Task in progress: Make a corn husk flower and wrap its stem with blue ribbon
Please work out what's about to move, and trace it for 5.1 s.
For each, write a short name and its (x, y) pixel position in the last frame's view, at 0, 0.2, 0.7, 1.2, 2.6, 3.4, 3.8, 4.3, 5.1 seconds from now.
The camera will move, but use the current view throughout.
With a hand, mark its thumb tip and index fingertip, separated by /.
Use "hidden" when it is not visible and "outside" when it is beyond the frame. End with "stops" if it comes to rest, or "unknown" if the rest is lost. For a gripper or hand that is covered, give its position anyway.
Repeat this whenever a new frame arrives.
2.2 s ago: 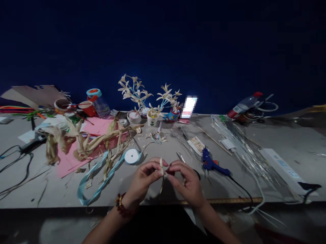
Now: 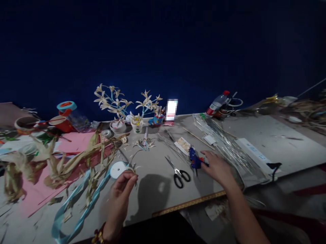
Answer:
small corn husk flower: (134, 172) (140, 172) (141, 173) (144, 171) (147, 173) (148, 173) (147, 173) (147, 173) (134, 173)
blue hot glue gun: (196, 159) (195, 160) (200, 155) (218, 151) (176, 191) (176, 192) (176, 192) (176, 191) (197, 162)
left hand: (135, 176)/(134, 178) (140, 174)/(139, 176) (141, 175)/(140, 177) (144, 174)/(142, 177) (148, 173)/(148, 178) (149, 173)/(148, 179) (149, 173)/(148, 179) (148, 174)/(147, 179) (133, 175)/(132, 177)
right hand: (202, 160)/(197, 153) (203, 166)/(196, 157) (201, 159)/(197, 154) (208, 154)/(204, 156) (172, 192)/(174, 192) unknown

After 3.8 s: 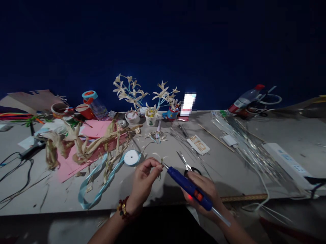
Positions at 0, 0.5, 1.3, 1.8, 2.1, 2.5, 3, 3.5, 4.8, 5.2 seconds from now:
small corn husk flower: (160, 164) (160, 164) (147, 162) (141, 162) (139, 161) (155, 159) (159, 166) (162, 166) (163, 169) (163, 169)
blue hot glue gun: (190, 187) (189, 186) (212, 162) stops
corn husk petal: hidden hidden hidden hidden (162, 139) (164, 157) (162, 163) (165, 161) stops
left hand: (162, 164)/(160, 170) (161, 165)/(159, 170) (147, 163)/(145, 165) (140, 163)/(139, 166) (137, 163)/(136, 166) (155, 159)/(155, 162) (159, 165)/(160, 167) (161, 165)/(161, 169) (164, 166)/(163, 172) (164, 167)/(163, 172)
right hand: (183, 189)/(184, 186) (184, 188)/(186, 187) (218, 168)/(213, 159) (170, 143)/(171, 142) (165, 138)/(165, 140) (167, 155)/(169, 159) (164, 164)/(164, 165) (166, 165)/(168, 168) (170, 162)/(167, 163) (169, 161)/(168, 164)

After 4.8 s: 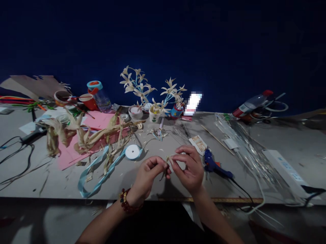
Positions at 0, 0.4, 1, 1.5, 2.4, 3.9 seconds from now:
small corn husk flower: (167, 165) (166, 165) (166, 165) (167, 165) (173, 171) (162, 159)
left hand: (168, 162)/(166, 168) (168, 163)/(166, 168) (167, 162)/(165, 168) (168, 165)/(166, 169) (167, 170)/(171, 173) (164, 161)/(162, 165)
right hand: (174, 159)/(172, 159) (173, 158)/(172, 161) (173, 160)/(177, 154) (172, 163)/(173, 156) (176, 172)/(173, 170) (180, 162)/(176, 166)

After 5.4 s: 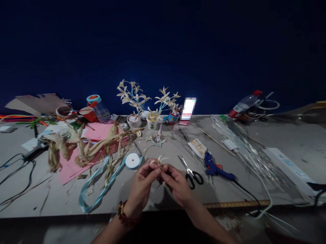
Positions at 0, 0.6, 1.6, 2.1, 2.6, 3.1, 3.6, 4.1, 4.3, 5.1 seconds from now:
small corn husk flower: (160, 165) (161, 169) (154, 164) (154, 164) (164, 159) (164, 161) stops
blue hot glue gun: (212, 167) (212, 167) (212, 166) (228, 153) (215, 168) (194, 192) (192, 189) (192, 190) (193, 191) (192, 192)
left hand: (160, 169)/(159, 172) (160, 170)/(162, 172) (153, 167)/(154, 168) (154, 167)/(155, 169) (165, 164)/(163, 165) (164, 165)/(162, 167) stops
right hand: (161, 173)/(163, 176) (178, 166)/(175, 170) (222, 175)/(212, 164) (224, 154)/(221, 158) unknown

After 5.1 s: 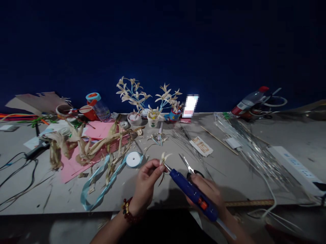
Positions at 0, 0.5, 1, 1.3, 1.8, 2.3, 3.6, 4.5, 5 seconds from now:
small corn husk flower: (163, 162) (163, 162) (162, 162) (163, 161) (163, 161) (163, 161) (159, 159) (145, 157) (142, 161)
blue hot glue gun: (194, 194) (195, 195) (194, 196) (193, 197) (194, 195) (194, 198) (237, 179) (218, 170) (218, 170)
left hand: (164, 166)/(163, 169) (164, 166)/(163, 169) (163, 166)/(162, 167) (163, 166)/(162, 167) (163, 166)/(162, 168) (163, 167)/(162, 167) (159, 164)/(157, 166) (145, 161)/(144, 164) (142, 166)/(140, 169)
right hand: (189, 187)/(186, 181) (190, 187)/(186, 182) (191, 185)/(186, 184) (190, 188)/(186, 187) (190, 188)/(187, 184) (191, 188)/(187, 186) (214, 167)/(214, 160) (197, 149)/(196, 152) (167, 139)/(167, 140)

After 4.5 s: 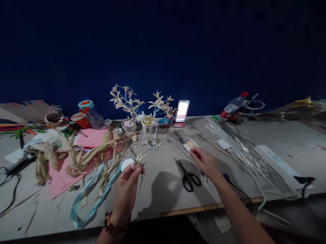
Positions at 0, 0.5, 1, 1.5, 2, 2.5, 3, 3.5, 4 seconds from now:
small corn husk flower: (140, 163) (137, 167) (155, 167) (161, 174) (161, 175) (161, 175) (161, 175) (161, 174) (165, 181)
corn husk petal: hidden (159, 145) (170, 161) (165, 171) (163, 168) (163, 168) (163, 168) hidden hidden
left hand: (140, 167)/(139, 170) (137, 173)/(136, 176) (156, 172)/(155, 175) (162, 176)/(162, 180) (162, 177)/(162, 181) (162, 178)/(161, 181) (162, 178)/(161, 181) (162, 178)/(160, 180) (161, 182)/(165, 184)
right hand: (190, 152)/(189, 155) (162, 143)/(162, 144) (170, 161)/(175, 164) (168, 172)/(165, 172) (167, 170)/(164, 172) (167, 170)/(163, 173) (167, 170)/(162, 173) (173, 176)/(171, 179) (171, 182)/(168, 184)

